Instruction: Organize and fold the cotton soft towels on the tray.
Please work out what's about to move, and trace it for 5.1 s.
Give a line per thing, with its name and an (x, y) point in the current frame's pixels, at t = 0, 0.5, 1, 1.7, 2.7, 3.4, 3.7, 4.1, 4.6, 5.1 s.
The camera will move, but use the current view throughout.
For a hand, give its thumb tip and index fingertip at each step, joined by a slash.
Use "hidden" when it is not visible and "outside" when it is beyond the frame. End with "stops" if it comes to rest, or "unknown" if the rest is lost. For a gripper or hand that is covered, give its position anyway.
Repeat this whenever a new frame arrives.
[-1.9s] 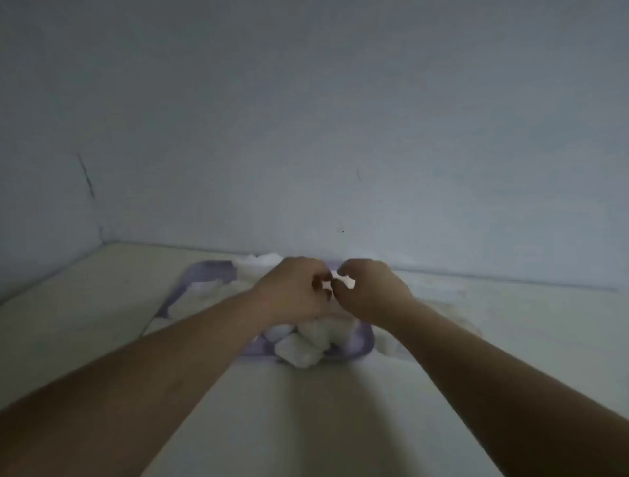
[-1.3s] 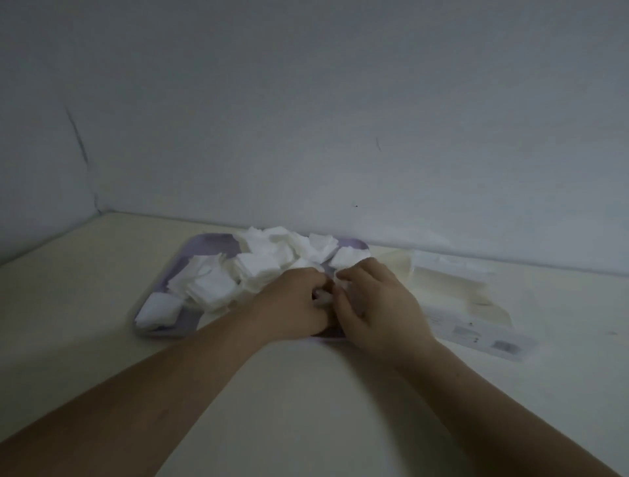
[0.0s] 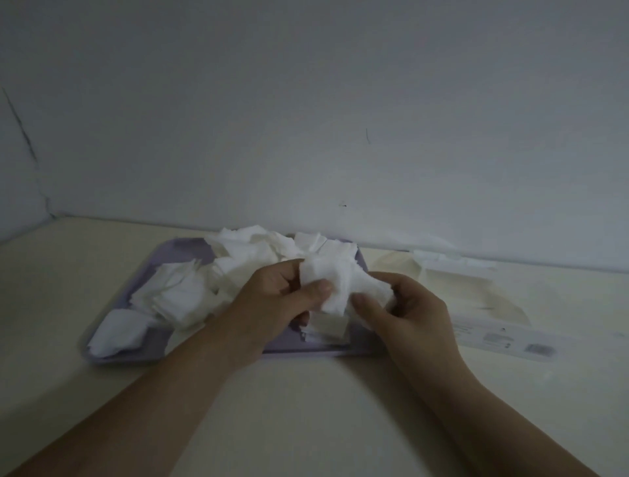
stack of white cotton towels: (342, 285) (352, 305) (349, 299) (351, 293) (365, 292) (379, 286) (356, 300) (349, 312) (349, 304) (346, 300)
left hand: (329, 282)/(332, 283) (343, 318)/(339, 286) (341, 303)/(333, 292) (330, 286)/(329, 281) (347, 312)/(365, 285) (337, 331)/(330, 320) (334, 310)/(343, 295) (342, 314)/(337, 299) (347, 327)/(336, 281) (344, 324)/(347, 300)
right hand: (360, 299)/(362, 284) (361, 307)/(365, 286) (365, 303)/(363, 286) (359, 305)/(361, 274) (366, 314)/(369, 253) (378, 294)/(385, 282) (363, 309)/(361, 292) (356, 313)/(353, 294) (357, 324)/(353, 301) (366, 331)/(347, 280)

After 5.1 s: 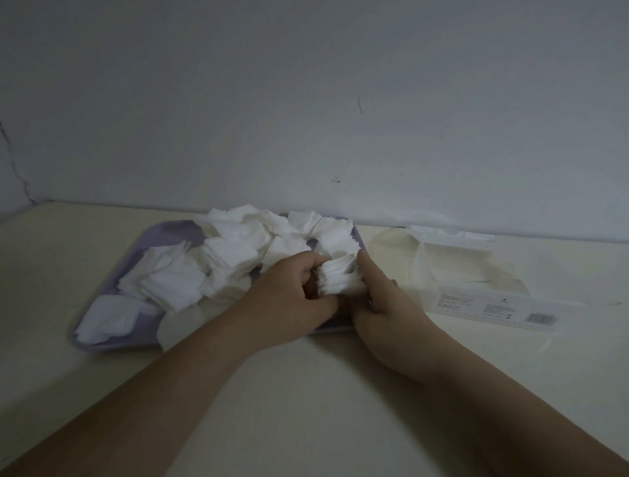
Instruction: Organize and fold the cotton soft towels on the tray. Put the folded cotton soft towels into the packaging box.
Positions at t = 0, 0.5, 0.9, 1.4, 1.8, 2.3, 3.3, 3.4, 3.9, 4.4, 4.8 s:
stack of white cotton towels: (340, 276) (376, 251) (481, 244) (465, 253) (449, 257) (447, 256) stops
stack of white cotton towels: (337, 243) (337, 243) (337, 243) (337, 243) (337, 243) (356, 255) (336, 281) (340, 284) (383, 265) (383, 261) (373, 264)
left hand: (338, 300)/(341, 276) (368, 262)/(370, 248) (448, 282)/(451, 258) (422, 298)/(436, 272) (425, 312)/(441, 272) (365, 267)/(359, 244) (334, 287)/(329, 267) (334, 286)/(330, 276) (314, 265)/(316, 253) (344, 276)/(340, 231) (316, 286)/(308, 269)
right hand: (361, 308)/(341, 256) (380, 265)/(374, 253) (470, 236)/(488, 217) (439, 265)/(454, 241) (445, 261)/(437, 246) (418, 256)/(395, 222) (343, 294)/(350, 271) (338, 301)/(347, 264) (379, 271)/(379, 269) (396, 266)/(389, 254) (388, 270)/(381, 257)

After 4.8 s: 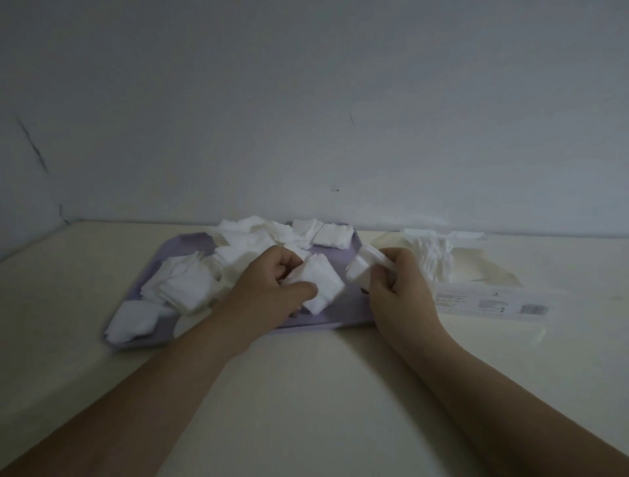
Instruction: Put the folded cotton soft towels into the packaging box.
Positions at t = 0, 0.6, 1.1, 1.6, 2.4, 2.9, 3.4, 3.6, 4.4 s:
stack of white cotton towels: (368, 266) (361, 267) (345, 265) (337, 274) (340, 276) (362, 274) (332, 272) (333, 275) (337, 270)
left hand: (312, 287)/(304, 272) (300, 264)/(303, 255) (314, 265)/(326, 244) (326, 272)/(321, 268) (317, 270)/(315, 264) (317, 295)/(308, 267) (307, 270)/(309, 257) (313, 279)/(315, 259) (318, 290)/(326, 261)
right hand: (379, 270)/(372, 258) (373, 272)/(368, 265) (354, 269)/(356, 265) (363, 267)/(354, 258) (354, 273)/(351, 263) (371, 273)/(370, 269) (352, 279)/(354, 267) (342, 280)/(350, 268) (351, 271)/(349, 262)

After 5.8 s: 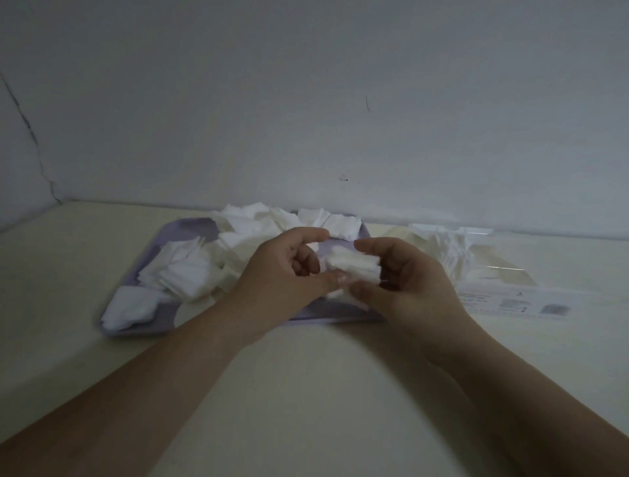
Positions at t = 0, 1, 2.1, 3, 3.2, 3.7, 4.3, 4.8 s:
stack of white cotton towels: (352, 270) (372, 261) (347, 276) (361, 271) (357, 275) (355, 271) (339, 289) (346, 271)
left hand: (344, 278)/(333, 239) (335, 277)/(310, 277) (332, 290)/(334, 273) (304, 298)/(291, 285) (308, 306)/(295, 304) (336, 293)/(341, 257) (339, 296)/(339, 266) (347, 284)/(333, 239)
right hand: (347, 288)/(358, 247) (377, 265)/(387, 258) (348, 290)/(355, 272) (364, 279)/(368, 258) (360, 282)/(368, 267) (355, 281)/(362, 268) (349, 288)/(343, 276) (343, 293)/(350, 268)

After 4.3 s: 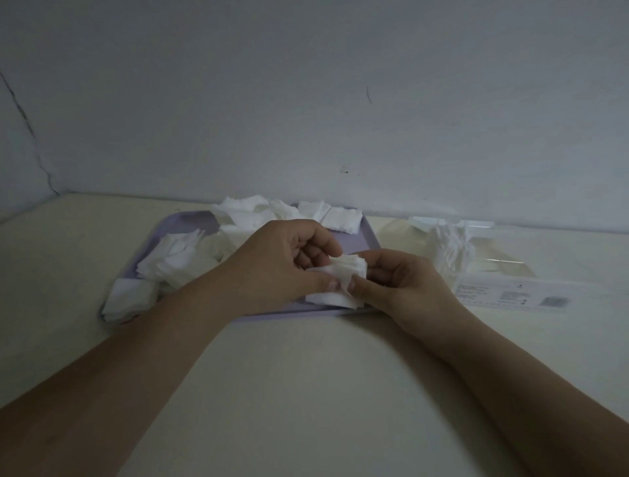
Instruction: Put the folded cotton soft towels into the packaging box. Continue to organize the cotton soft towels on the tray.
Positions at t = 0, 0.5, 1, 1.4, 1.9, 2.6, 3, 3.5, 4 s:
stack of white cotton towels: (339, 280) (346, 263) (387, 223) (518, 222) (484, 241) (480, 247) stops
stack of white cotton towels: (317, 251) (317, 251) (317, 251) (317, 251) (317, 251) (323, 251) (349, 269) (369, 263) (389, 244)
left hand: (338, 287)/(339, 257) (347, 276)/(332, 231) (375, 218)/(366, 230) (463, 254)/(466, 240) (460, 257)/(455, 256) (315, 254)/(297, 263) (331, 269)/(333, 261) (320, 266)/(329, 249) (336, 255)/(330, 256)
right hand: (349, 279)/(343, 267) (342, 284)/(350, 259) (390, 228)/(386, 222) (510, 220)/(527, 232) (492, 252)/(490, 255) (371, 259)/(370, 267) (351, 276)/(359, 238) (368, 264)/(379, 263) (393, 241)/(394, 241)

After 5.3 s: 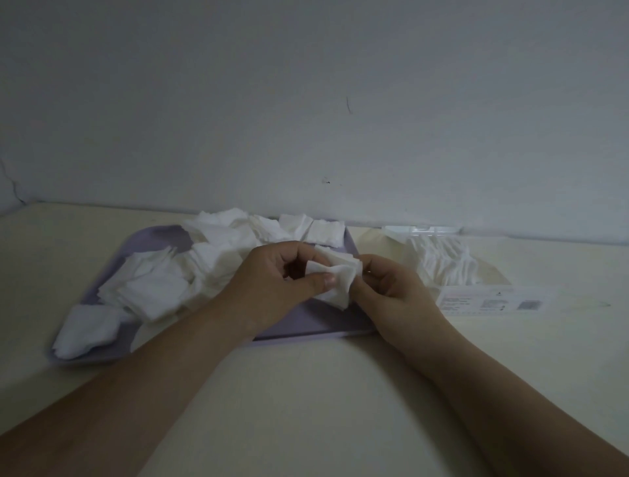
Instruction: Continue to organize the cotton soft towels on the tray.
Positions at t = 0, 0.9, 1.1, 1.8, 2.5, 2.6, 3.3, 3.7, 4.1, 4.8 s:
stack of white cotton towels: (335, 276) (346, 271) (336, 269) (352, 265) (336, 271) (335, 272) (366, 264) (353, 270) (361, 266) (334, 273)
small folded white cotton towel: hidden hidden hidden (313, 285) (313, 285) (313, 285) (313, 285) (308, 313) (315, 266) hidden
left hand: (334, 280)/(330, 268) (320, 265)/(325, 277) (306, 255)/(316, 265) (283, 232)/(293, 248) (317, 256)/(319, 268) (316, 257)/(318, 267) (318, 259)/(308, 287) (311, 318)/(309, 305) (314, 261)/(308, 262) (334, 283)/(319, 271)
right hand: (346, 274)/(336, 271) (357, 268)/(345, 259) (360, 267)/(346, 260) (374, 258)/(364, 263) (357, 265)/(348, 274) (355, 259)/(350, 278) (373, 262)/(378, 259) (362, 267)/(368, 267) (360, 266)/(365, 266) (336, 277)/(334, 273)

